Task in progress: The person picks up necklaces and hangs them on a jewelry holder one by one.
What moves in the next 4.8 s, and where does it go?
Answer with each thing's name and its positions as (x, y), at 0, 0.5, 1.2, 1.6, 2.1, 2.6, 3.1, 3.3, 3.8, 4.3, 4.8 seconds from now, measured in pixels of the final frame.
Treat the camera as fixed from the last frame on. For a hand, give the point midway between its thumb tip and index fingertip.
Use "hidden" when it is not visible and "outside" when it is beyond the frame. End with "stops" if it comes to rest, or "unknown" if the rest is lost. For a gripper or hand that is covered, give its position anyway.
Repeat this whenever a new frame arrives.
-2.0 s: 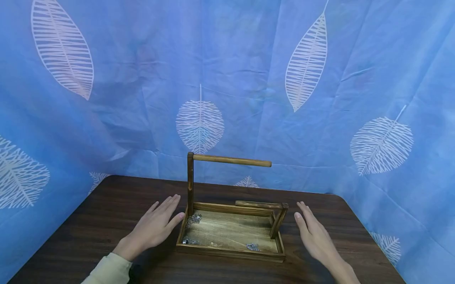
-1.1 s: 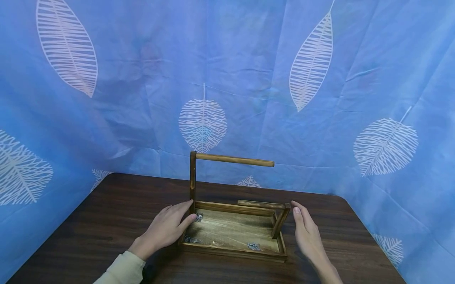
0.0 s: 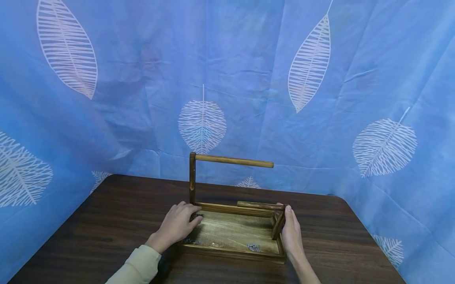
left hand: (208, 214) (210, 220) (207, 227) (207, 226) (208, 224) (206, 223) stops
right hand: (295, 205) (288, 205) (287, 208) stops

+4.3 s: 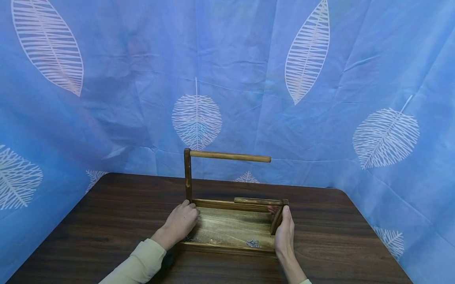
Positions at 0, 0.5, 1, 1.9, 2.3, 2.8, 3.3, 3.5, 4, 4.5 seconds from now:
left hand: (202, 218) (201, 218) (204, 218) (205, 212) (204, 210) (204, 208) (204, 202) (205, 199) (205, 193) (205, 187)

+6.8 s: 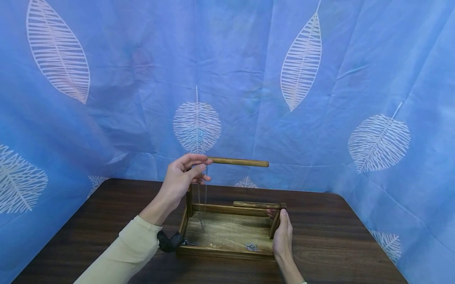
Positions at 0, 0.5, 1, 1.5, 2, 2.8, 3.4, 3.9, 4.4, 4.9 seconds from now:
silver chain necklace with pendant: (201, 199) (201, 196) (202, 195) (204, 193) (211, 191) (221, 189) (233, 188) (240, 185) (252, 188) (262, 188)
left hand: (212, 161) (212, 158) (213, 157) (216, 156) (222, 156) (234, 154) (247, 154) (256, 154) (269, 155) (279, 156)

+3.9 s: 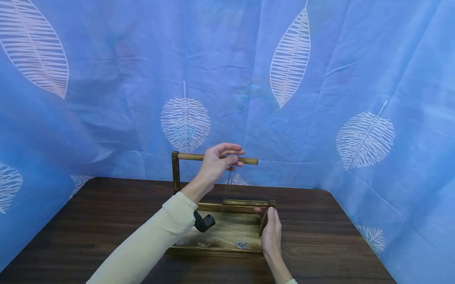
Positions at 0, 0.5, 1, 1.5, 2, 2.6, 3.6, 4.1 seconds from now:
silver chain necklace with pendant: (230, 184) (241, 187) (251, 186) (259, 184) (261, 182) (260, 181) (250, 180) (240, 181)
left hand: (245, 152) (258, 153) (268, 154) (277, 153) (278, 150) (276, 147) (265, 146) (255, 146)

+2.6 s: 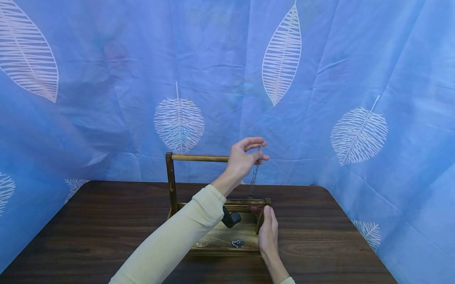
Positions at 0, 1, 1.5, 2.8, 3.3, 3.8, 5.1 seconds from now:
silver chain necklace with pendant: (254, 180) (244, 178) (234, 180) (213, 181) (205, 182) (196, 182) (177, 185)
left hand: (270, 145) (258, 144) (248, 145) (225, 147) (214, 148) (204, 149) (184, 149)

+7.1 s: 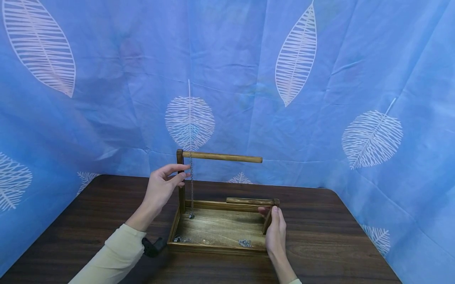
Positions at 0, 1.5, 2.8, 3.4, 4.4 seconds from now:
left hand: (193, 170) (196, 233) (192, 242) stops

